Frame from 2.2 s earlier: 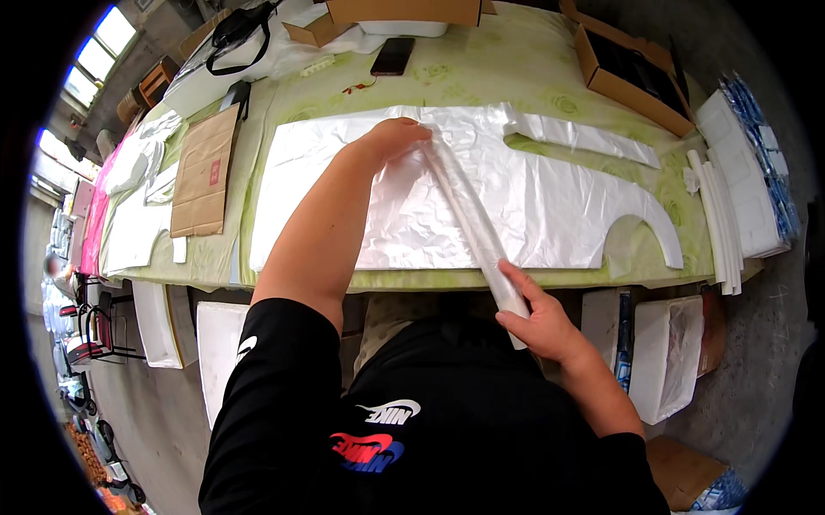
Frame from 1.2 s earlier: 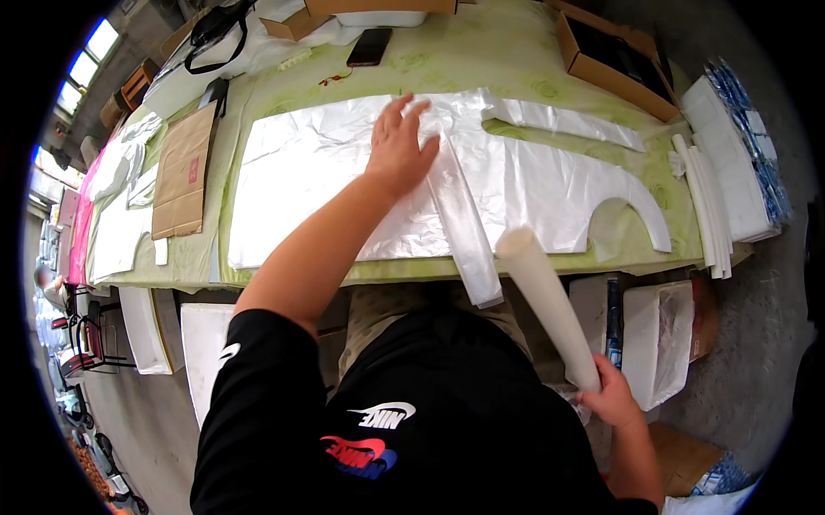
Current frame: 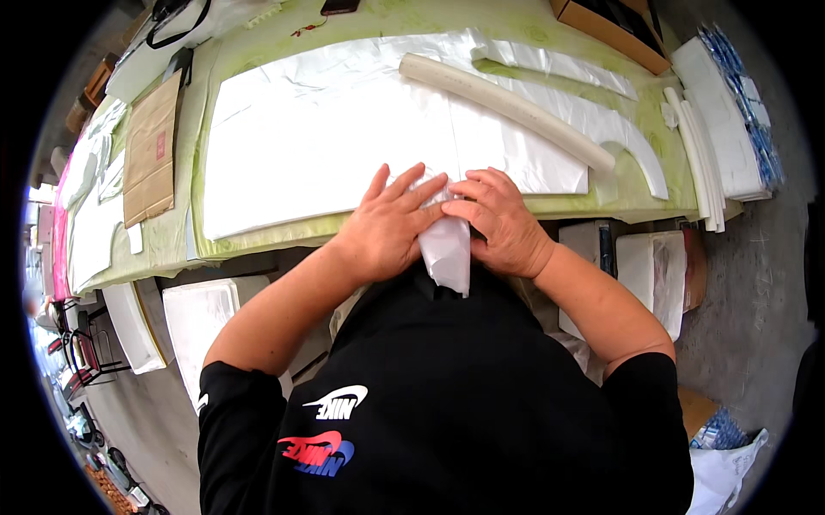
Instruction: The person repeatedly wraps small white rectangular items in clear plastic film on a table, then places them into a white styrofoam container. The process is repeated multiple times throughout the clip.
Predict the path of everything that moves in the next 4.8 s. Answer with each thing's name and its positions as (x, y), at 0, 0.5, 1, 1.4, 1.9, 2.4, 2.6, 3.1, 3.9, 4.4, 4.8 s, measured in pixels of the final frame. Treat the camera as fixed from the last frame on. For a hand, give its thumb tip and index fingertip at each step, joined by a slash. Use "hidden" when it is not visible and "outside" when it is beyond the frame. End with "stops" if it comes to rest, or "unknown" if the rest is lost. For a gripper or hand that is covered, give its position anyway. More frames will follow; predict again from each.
thin white plastic apron: (445, 225) (442, 152) (442, 156) (435, 188) (435, 158) (433, 151) (430, 156) (395, 248) (211, 335) (247, 358) hidden
left hand: (426, 234)/(449, 198) (418, 198)/(404, 140) (448, 206)/(435, 146) (415, 219)/(425, 170) (409, 172)/(407, 167) (428, 173)/(425, 132) (435, 182)/(431, 139) (385, 229)/(396, 223) (199, 338)/(198, 334) (270, 361)/(266, 360) (271, 363)/(261, 359)
right hand: (465, 232)/(450, 207) (451, 172)/(463, 182) (453, 180)/(461, 159) (481, 220)/(475, 188) (451, 168)/(458, 167) (446, 158)/(457, 142) (446, 154)/(445, 123) (408, 236)/(398, 196) (380, 233)/(370, 225) (384, 227)/(374, 222) (394, 218)/(383, 210)

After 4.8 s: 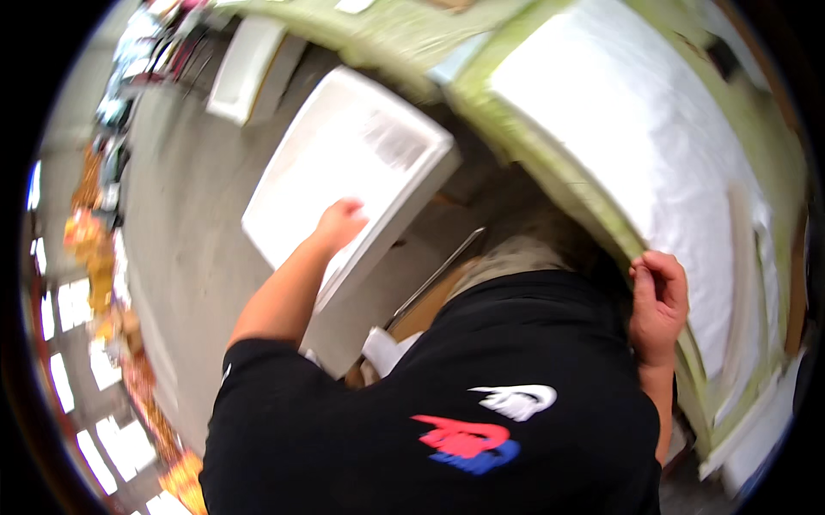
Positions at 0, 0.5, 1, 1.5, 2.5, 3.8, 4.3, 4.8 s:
long off-white plastic tube: (741, 286) (730, 263) (713, 262) (704, 252) (704, 252) (697, 227) (679, 204) (686, 192)
thin white plastic apron: (677, 193) (677, 193) (677, 193) (667, 215) (672, 210) (658, 165) (637, 144) (655, 142)
left hand: (363, 220)/(355, 206) (444, 129)/(448, 108) (724, 326)/(739, 319) (710, 324)/(709, 312) (734, 182)/(729, 160) (696, 260)/(713, 244) (657, 228)/(678, 207) (697, 225)/(705, 220)
right hand: (644, 270)/(649, 259) (710, 331)/(735, 306) (688, 323)/(706, 309) (678, 370)/(690, 364) (724, 345)/(750, 351) (688, 278)/(706, 263) (695, 192)/(720, 171) (627, 227)/(629, 209)

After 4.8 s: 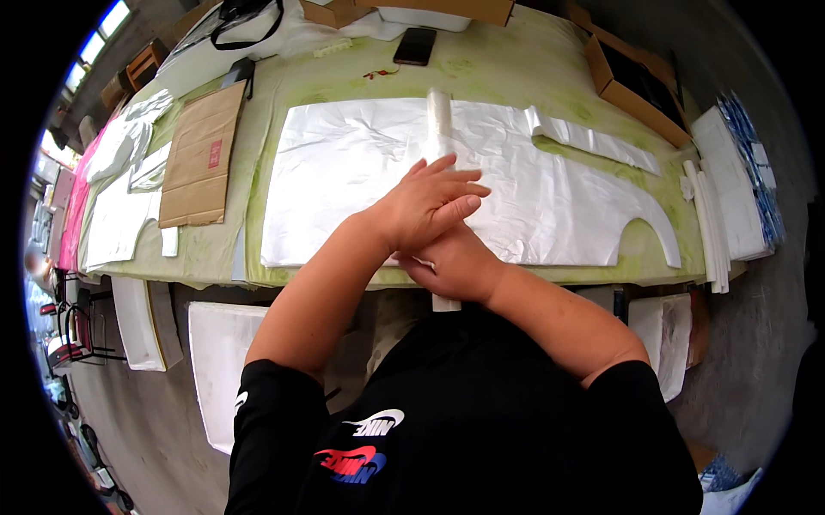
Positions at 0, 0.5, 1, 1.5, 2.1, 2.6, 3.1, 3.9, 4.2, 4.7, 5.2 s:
long off-white plastic tube: (442, 193) (368, 197) (297, 195) (321, 188) (472, 213) (505, 244) (533, 290) (579, 340) (533, 216) (556, 175) (556, 175)
thin white plastic apron: (412, 174) (365, 181) (298, 177) (320, 169) (463, 196) (483, 224) (477, 231) (502, 218) (496, 234) (499, 241) (502, 222)
left hand: (461, 208)/(472, 194) (370, 249)/(371, 216) (332, 213)/(286, 167) (327, 188)/(297, 149) (485, 215)/(455, 169) (435, 139)/(427, 147) (433, 148)/(422, 153) (492, 278)/(510, 212) (468, 290)/(507, 250) (490, 293)/(518, 271) (477, 256)/(472, 201)
right hand: (412, 268)/(402, 256) (442, 315)/(433, 309) (467, 312)/(461, 307) (475, 311)/(469, 296) (496, 304)/(499, 249) (531, 332)/(535, 274) (574, 387)/(580, 331) (608, 405)/(611, 375) (589, 290)/(597, 253) (549, 271)/(552, 232) (501, 234)/(504, 236)

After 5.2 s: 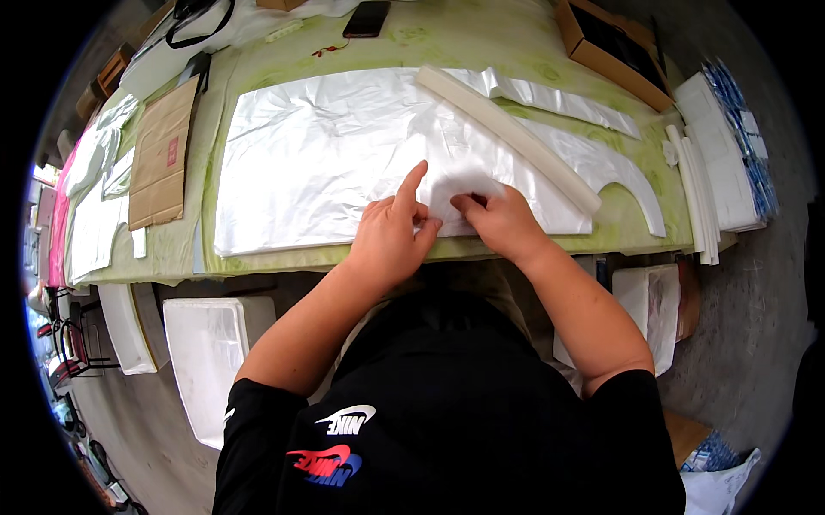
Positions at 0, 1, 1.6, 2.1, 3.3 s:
thin white plastic apron: (458, 191) (435, 221) (441, 227) (433, 191) (399, 274)
left hand: (432, 227)/(422, 170) (421, 268)/(427, 211) (415, 233)/(427, 215) (419, 197)/(403, 201) (393, 269)/(390, 259)
right hand: (458, 203)/(463, 205) (465, 265)/(463, 238) (464, 242)/(457, 219) (450, 190)/(461, 197) (409, 254)/(395, 233)

